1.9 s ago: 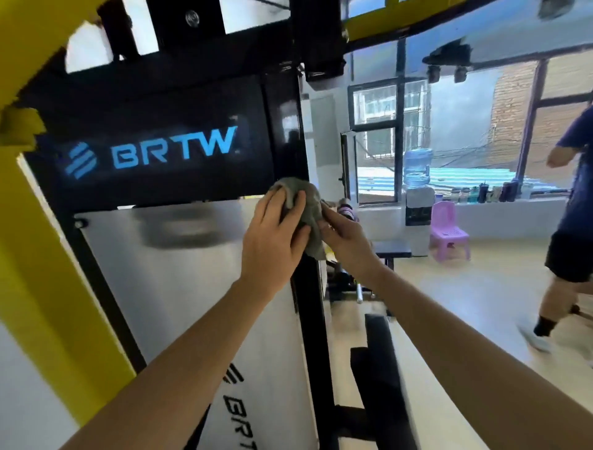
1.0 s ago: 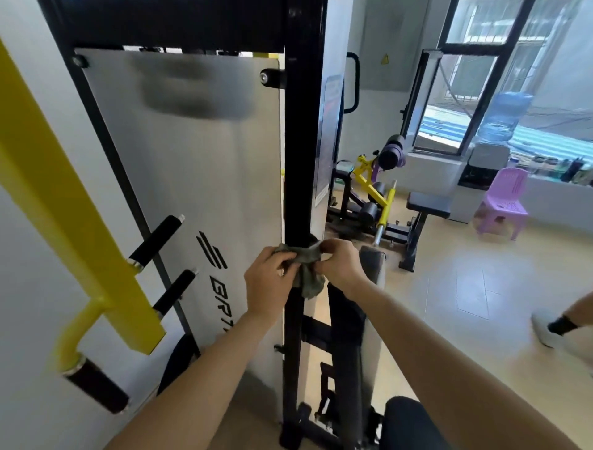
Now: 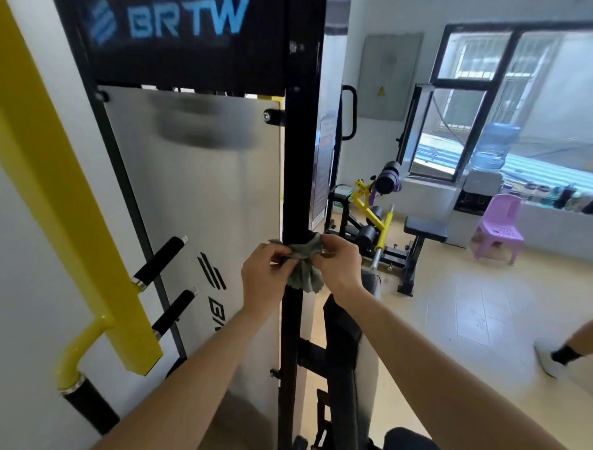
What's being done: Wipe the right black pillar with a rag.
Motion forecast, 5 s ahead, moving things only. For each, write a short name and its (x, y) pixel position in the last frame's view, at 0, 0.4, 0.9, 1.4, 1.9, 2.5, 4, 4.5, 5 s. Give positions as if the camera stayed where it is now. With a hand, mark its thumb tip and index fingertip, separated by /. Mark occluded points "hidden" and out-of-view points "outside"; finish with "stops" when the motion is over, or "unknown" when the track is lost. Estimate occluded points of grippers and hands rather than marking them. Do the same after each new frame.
gray-green rag: (305, 262) (297, 254) (290, 323) (289, 361) (293, 388) (322, 319) (322, 368) (317, 351) (314, 394)
left hand: (295, 258)/(292, 253) (285, 249)/(286, 244) (285, 319)/(284, 314) (282, 357)/(284, 358) (292, 387)/(292, 378) (320, 331)/(319, 319) (324, 373)/(324, 362) (322, 379)/(327, 358) (305, 387)/(307, 386)
right hand: (315, 256)/(315, 238) (304, 261)/(304, 247) (295, 327)/(294, 312) (293, 369)/(290, 363) (291, 405)/(292, 382) (327, 366)/(368, 349) (330, 375)/(371, 359) stops

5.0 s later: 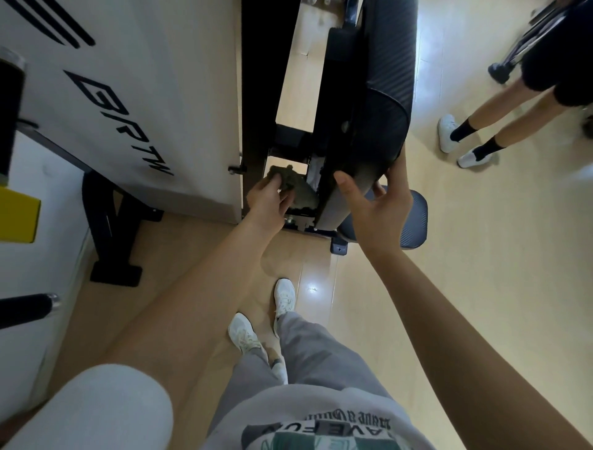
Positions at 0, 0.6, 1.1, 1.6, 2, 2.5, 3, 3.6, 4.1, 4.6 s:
gray-green rag: (293, 184) (293, 162) (308, 177) (289, 182) (253, 194) (257, 167) (254, 187) (251, 211) (249, 220) (252, 226)
left hand: (282, 179)/(283, 177) (286, 167)/(298, 170) (306, 171)/(312, 175) (281, 183)/(290, 182) (244, 194)/(244, 192) (251, 174)/(243, 169) (246, 190)/(241, 189) (243, 213)/(239, 213) (244, 220)/(240, 220) (248, 224)/(248, 226)
right hand: (342, 170)/(392, 140) (340, 170)/(387, 144) (340, 170)/(387, 148) (340, 188)/(380, 173) (260, 208)/(263, 199) (263, 172)/(273, 159) (259, 191)/(265, 176) (255, 214)/(259, 205) (252, 221)/(256, 217) (250, 231)/(253, 226)

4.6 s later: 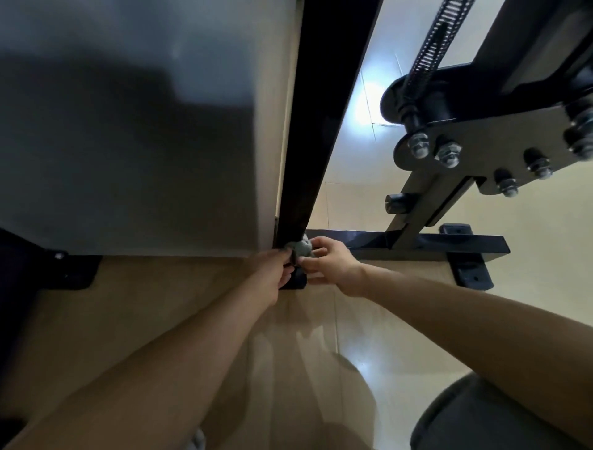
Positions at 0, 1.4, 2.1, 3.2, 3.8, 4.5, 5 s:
gray-green rag: (300, 251) (313, 241) (306, 242) (333, 239) (409, 241) (443, 240) (422, 239)
left hand: (290, 246)/(291, 251) (273, 274)/(288, 236) (255, 256)/(257, 211) (260, 250)/(259, 206) (299, 264)/(276, 208) (349, 289)/(340, 234) (350, 275)/(352, 236)
right hand: (297, 263)/(301, 250) (315, 255)/(317, 240) (302, 251)/(303, 242) (327, 253)/(327, 248) (416, 234)/(419, 235) (451, 239)/(451, 234) (412, 258)/(407, 239)

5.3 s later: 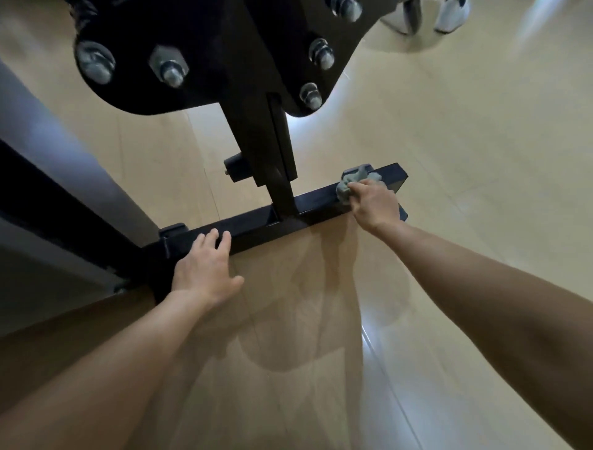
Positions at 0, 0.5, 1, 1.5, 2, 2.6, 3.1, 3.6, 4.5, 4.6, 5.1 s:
gray-green rag: (355, 184) (348, 196) (258, 235) (246, 228) (207, 233) (139, 228) outside (241, 40) hidden hidden hidden
left hand: (243, 272)/(225, 224) (241, 277)/(228, 224) (231, 274)/(225, 235) (142, 302)/(145, 268) (82, 308)/(105, 249) (84, 318)/(98, 257) (90, 163)/(25, 45) (148, 146)/outside unknown
right hand: (351, 194)/(348, 187) (343, 201)/(347, 190) (258, 238)/(260, 231) (239, 235)/(241, 228) (210, 243)/(207, 236) (131, 221)/(129, 217) (216, 34)/outside (262, 53)/(253, 13) unknown

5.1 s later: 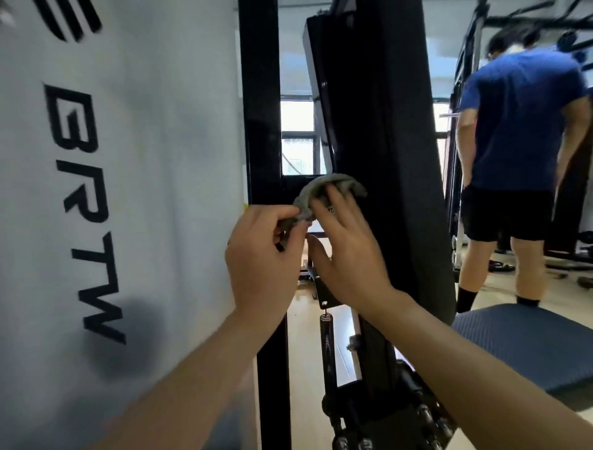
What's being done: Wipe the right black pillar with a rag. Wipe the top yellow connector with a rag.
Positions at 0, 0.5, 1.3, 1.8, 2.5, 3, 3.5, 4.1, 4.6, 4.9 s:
gray-green rag: (322, 191) (271, 147) outside outside outside outside hidden outside outside outside
left hand: (300, 221)/(296, 212) (250, 138)/(251, 130) outside outside outside outside unknown
right hand: (312, 235)/(313, 195) (280, 157)/(280, 133) outside outside outside outside unknown

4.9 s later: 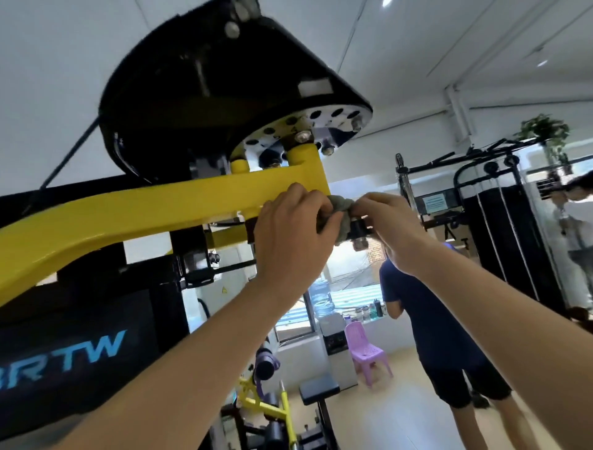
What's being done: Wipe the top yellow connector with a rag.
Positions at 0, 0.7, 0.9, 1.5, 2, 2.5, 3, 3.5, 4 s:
gray-green rag: (337, 214) (350, 215) (352, 220) (354, 220) (325, 171) (339, 172) (330, 151) (360, 149) (279, 173)
left hand: (339, 212)/(325, 217) (369, 190)/(367, 191) (375, 201)/(373, 205) (371, 218)/(364, 211) (331, 174)/(333, 159) (341, 174)/(339, 161) (327, 149)/(327, 145) (361, 155)/(351, 139) (289, 143)/(265, 156)
right hand: (351, 212)/(350, 215) (350, 224)/(344, 211) (349, 228)/(341, 221) (352, 228)/(341, 221) (317, 177)/(323, 172) (336, 183)/(340, 173) (331, 155)/(334, 157) (354, 169)/(367, 149) (387, 126)/(390, 116)

